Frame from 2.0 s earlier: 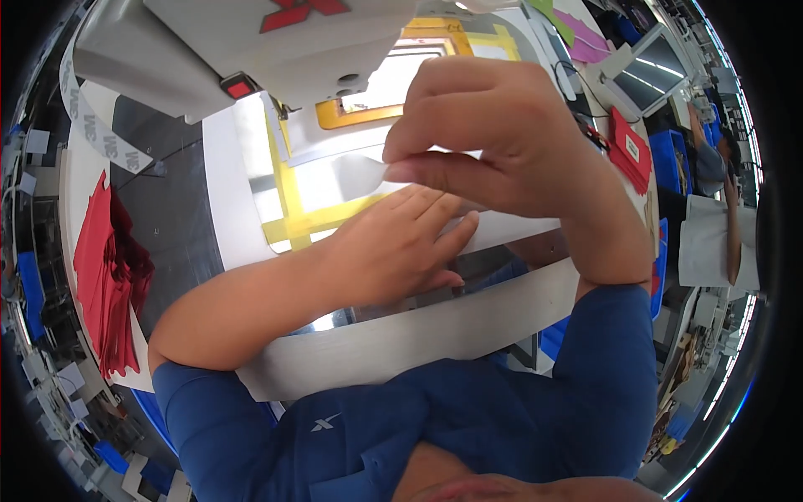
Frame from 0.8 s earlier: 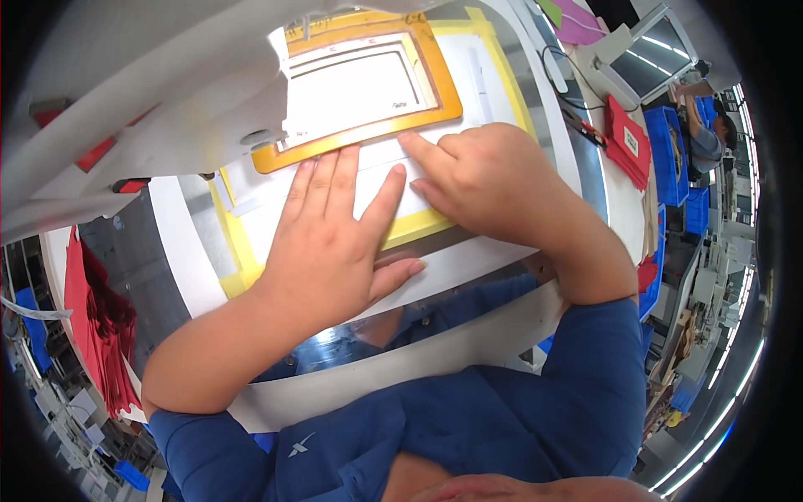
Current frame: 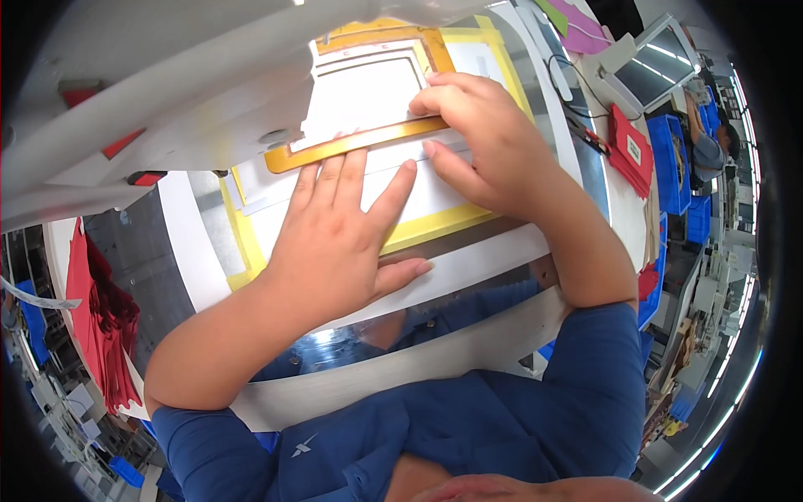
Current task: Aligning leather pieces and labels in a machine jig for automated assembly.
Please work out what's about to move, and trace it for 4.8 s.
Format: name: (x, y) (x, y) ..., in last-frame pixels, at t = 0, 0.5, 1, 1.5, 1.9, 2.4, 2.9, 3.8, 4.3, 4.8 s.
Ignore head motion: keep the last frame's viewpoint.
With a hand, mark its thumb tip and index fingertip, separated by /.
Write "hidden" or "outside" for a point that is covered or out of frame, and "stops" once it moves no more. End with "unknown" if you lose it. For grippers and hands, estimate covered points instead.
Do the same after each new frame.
large red leather panel: (87, 307) (87, 307) (87, 307) (87, 307) (87, 307) (87, 307) (91, 322) (109, 205) (155, 198) (162, 190)
left hand: (413, 260)/(408, 168) (392, 260)/(389, 169) (414, 249)/(399, 160) (420, 255)/(403, 180) (382, 246)/(386, 164) (394, 261)/(380, 208) (86, 288)/(78, 278) (161, 243)/(143, 207) (243, 257)/(199, 203) (241, 263)/(195, 209)
right hand: (435, 144)/(425, 112) (405, 154)/(408, 117) (406, 149)/(389, 124) (372, 153)/(342, 138) (341, 158)/(323, 142) (377, 238)/(374, 227) (378, 239)/(371, 230) (369, 252)/(359, 237) (257, 249)/(247, 218) (263, 253)/(271, 212)

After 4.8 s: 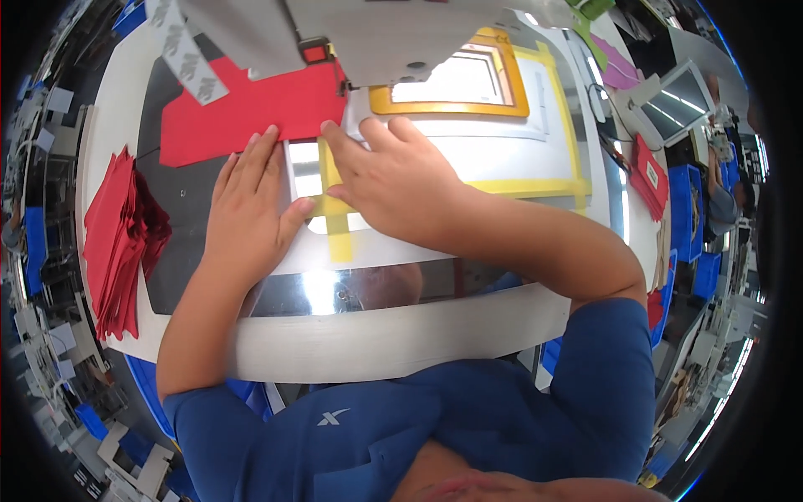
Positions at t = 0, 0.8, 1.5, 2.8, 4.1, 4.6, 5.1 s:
large red leather panel: (257, 108) (343, 95) (447, 85) (447, 88) (434, 88) (430, 84) (432, 82)
left hand: (307, 200)/(274, 141) (286, 177)/(248, 130) (345, 190)/(339, 132) (377, 235)/(365, 150) (329, 135)/(318, 116) (327, 112)/(313, 107) (358, 171)/(339, 128)
right hand: (338, 190)/(350, 158) (431, 180)/(438, 138) (538, 159)/(544, 143) (527, 188)/(535, 165) (537, 179)/(542, 157) (533, 172)/(537, 148) (529, 174)/(531, 147)

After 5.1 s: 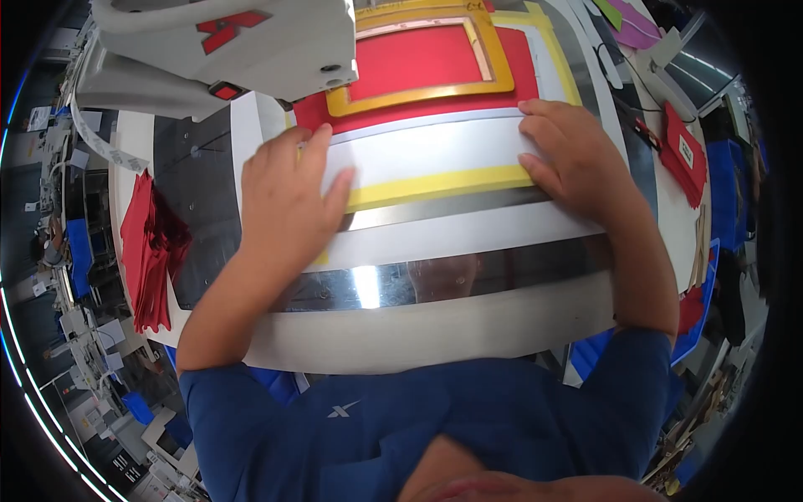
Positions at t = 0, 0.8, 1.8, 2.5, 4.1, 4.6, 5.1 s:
large red leather panel: (412, 67) (412, 77) (433, 62) stops
small red leather piece with white label: (685, 152) (685, 152) (685, 152) (685, 152) (448, 69) (381, 82) (363, 84)
left hand: (340, 171)/(316, 132) (372, 233)/(358, 152) (390, 223)/(371, 141) (366, 199)/(351, 131) (344, 185)/(316, 130) (385, 176)/(359, 116) (368, 169)/(348, 109)
right hand: (531, 157)/(530, 125) (526, 175)/(527, 145) (516, 156)/(521, 135) (345, 95)/(353, 97) (481, 58)/(478, 57) (402, 70)/(402, 70) (395, 71)/(392, 70)

